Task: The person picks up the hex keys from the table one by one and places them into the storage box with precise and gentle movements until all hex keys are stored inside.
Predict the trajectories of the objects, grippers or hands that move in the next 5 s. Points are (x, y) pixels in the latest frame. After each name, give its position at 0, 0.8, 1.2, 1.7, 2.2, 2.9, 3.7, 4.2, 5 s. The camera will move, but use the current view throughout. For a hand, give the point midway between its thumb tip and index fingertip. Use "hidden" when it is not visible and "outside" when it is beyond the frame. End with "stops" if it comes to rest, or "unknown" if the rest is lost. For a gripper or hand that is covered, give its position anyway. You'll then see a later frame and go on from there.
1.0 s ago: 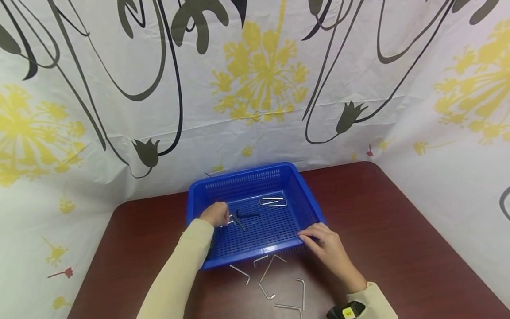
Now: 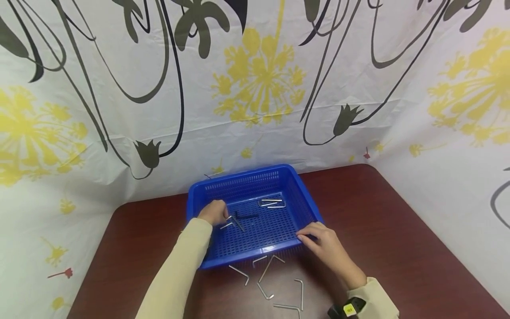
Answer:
silver hex key: (302, 293) (302, 293) (302, 293) (302, 293) (302, 293) (301, 291) (303, 292) (303, 284) (307, 258)
left hand: (230, 220) (227, 214) (226, 224) (229, 243) (226, 250) (224, 255) stops
right hand: (302, 236) (304, 236) (307, 246) (307, 262) (303, 278) (303, 282) (305, 280) (308, 271) (312, 247)

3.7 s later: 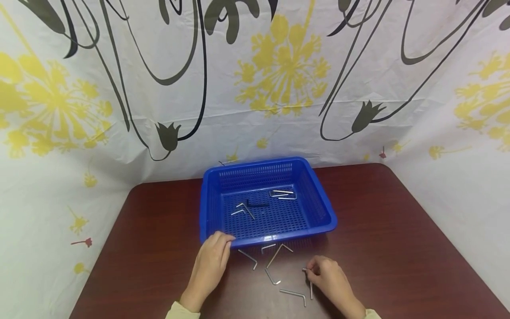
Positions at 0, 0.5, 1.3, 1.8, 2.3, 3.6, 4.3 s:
silver hex key: (311, 283) (311, 275) (318, 250) (319, 242) (318, 227) (304, 195) (295, 189)
right hand: (313, 271) (317, 264) (324, 240) (325, 232) (323, 217) (311, 186) (302, 180)

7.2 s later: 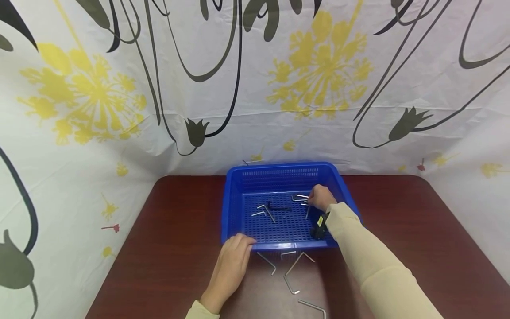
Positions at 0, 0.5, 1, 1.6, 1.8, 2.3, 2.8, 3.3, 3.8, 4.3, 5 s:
silver hex key: (268, 261) (268, 261) (268, 261) (272, 265) (272, 264) (272, 264) (271, 265) (271, 271) (276, 276) (279, 277) (278, 257)
left hand: (257, 243) (258, 243) (261, 251) (274, 268) (273, 266) (274, 266) (273, 266) (272, 271) (276, 274) (278, 275) (282, 256)
right hand: (315, 202) (317, 195) (315, 194) (325, 203) (329, 210) (332, 228) (335, 239) stops

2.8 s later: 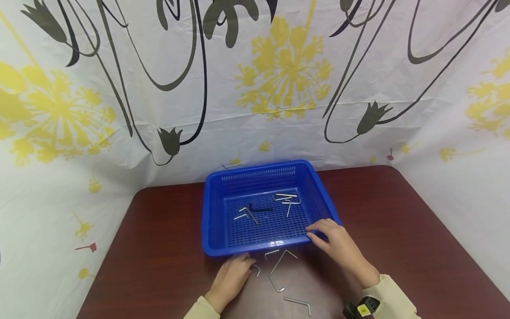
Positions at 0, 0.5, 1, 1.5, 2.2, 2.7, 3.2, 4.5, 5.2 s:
silver hex key: (254, 265) (254, 271) (258, 276) (260, 276) (256, 256) (246, 223) (242, 210) (249, 192) (248, 205)
left hand: (256, 266) (255, 271) (258, 273) (260, 274) (260, 254) (248, 224) (243, 211) (252, 193) (251, 206)

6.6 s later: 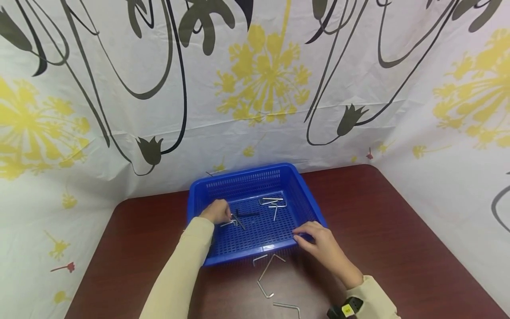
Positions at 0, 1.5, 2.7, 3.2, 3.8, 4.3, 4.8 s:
left hand: (234, 220) (235, 228) (224, 254) stops
right hand: (298, 234) (296, 244) (292, 263) (288, 261) (285, 260) (286, 260) (291, 260)

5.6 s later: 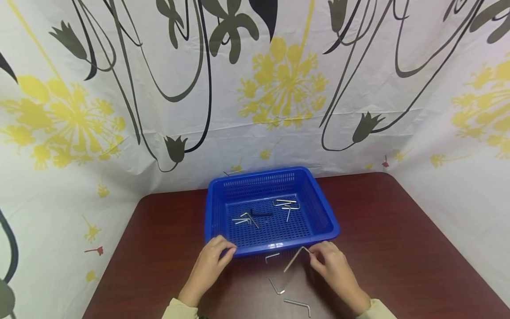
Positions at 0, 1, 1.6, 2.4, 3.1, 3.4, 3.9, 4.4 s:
long brass-tinted hex key: (296, 256) (303, 245) (301, 231) (295, 212) (292, 205) (291, 201) (287, 194) (283, 192)
right hand: (317, 254) (325, 245) (323, 230) (315, 211) (311, 203) (310, 198) (306, 190) (302, 187)

